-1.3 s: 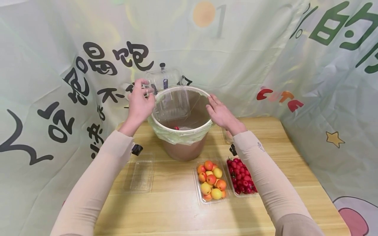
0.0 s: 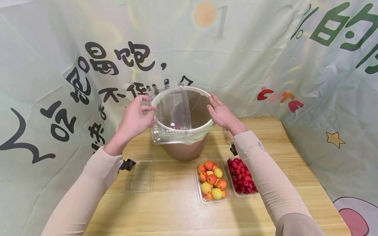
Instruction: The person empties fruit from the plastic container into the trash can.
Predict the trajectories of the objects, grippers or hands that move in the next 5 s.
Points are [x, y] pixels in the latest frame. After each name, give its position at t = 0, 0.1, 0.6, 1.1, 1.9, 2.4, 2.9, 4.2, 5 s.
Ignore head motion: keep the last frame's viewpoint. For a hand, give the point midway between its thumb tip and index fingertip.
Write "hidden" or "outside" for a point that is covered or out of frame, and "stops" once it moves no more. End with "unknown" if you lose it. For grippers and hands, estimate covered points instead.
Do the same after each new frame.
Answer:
empty clear plastic container: [170, 115] [170, 118] [170, 128] [168, 139] [167, 158] [169, 168] [171, 174] [171, 184] [171, 184]
left hand: [155, 107] [155, 110] [156, 120] [154, 130] [156, 152] [160, 159] [162, 168] [160, 173] [158, 167]

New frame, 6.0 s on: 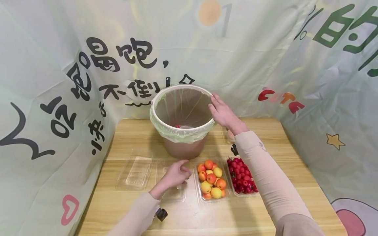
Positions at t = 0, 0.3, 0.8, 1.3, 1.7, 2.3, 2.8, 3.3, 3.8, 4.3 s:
clear plastic apricot container: [211, 180] [211, 180] [211, 181] [211, 180] [209, 181] [204, 182] [200, 178] [197, 168] [194, 164] [185, 143]
left hand: [192, 169] [199, 170] [200, 173] [200, 173] [198, 173] [195, 174] [189, 170] [185, 159] [181, 154] [170, 136]

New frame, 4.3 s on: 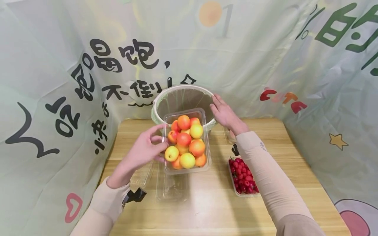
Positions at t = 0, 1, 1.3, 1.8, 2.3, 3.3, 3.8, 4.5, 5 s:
clear plastic apricot container: [186, 142] [185, 108] [184, 105] [184, 101] [184, 100] [182, 101] [181, 100] [180, 96] [181, 96]
left hand: [172, 136] [170, 105] [169, 100] [171, 99] [171, 97] [169, 98] [167, 97] stops

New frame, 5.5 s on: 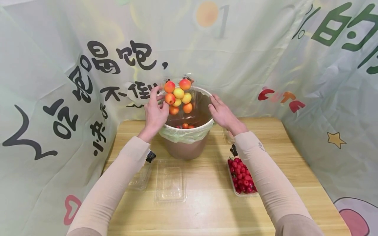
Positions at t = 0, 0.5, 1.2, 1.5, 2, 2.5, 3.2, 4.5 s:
clear plastic apricot container: [179, 98] [179, 99] [179, 99] [180, 99] [180, 100] [180, 99] [178, 100] [184, 114]
left hand: [166, 95] [166, 95] [165, 96] [165, 95] [165, 94] [165, 94] [164, 99] [169, 114]

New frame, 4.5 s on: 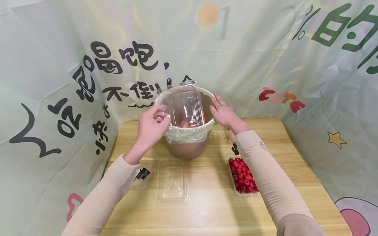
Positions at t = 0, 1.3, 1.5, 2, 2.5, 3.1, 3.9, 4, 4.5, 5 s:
clear plastic apricot container: [185, 113] [189, 147] [190, 152] [195, 162] [198, 170] [197, 174] [197, 176] [198, 176] [201, 179] [200, 180]
left hand: [171, 113] [180, 146] [181, 149] [186, 159] [190, 168] [187, 172] [187, 175] [188, 175] [193, 172] [192, 173]

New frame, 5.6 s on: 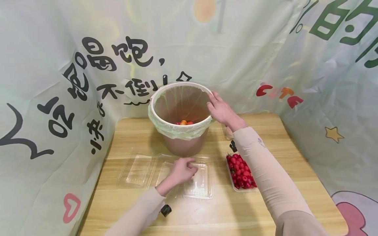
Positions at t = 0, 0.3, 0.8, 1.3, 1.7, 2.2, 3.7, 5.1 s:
clear plastic container of red berries: [242, 172] [242, 172] [242, 172] [242, 171] [242, 171] [242, 171] [231, 179] [209, 170]
left hand: [200, 166] [211, 166] [225, 165] [232, 168] [235, 171] [236, 175] [221, 176] [196, 165]

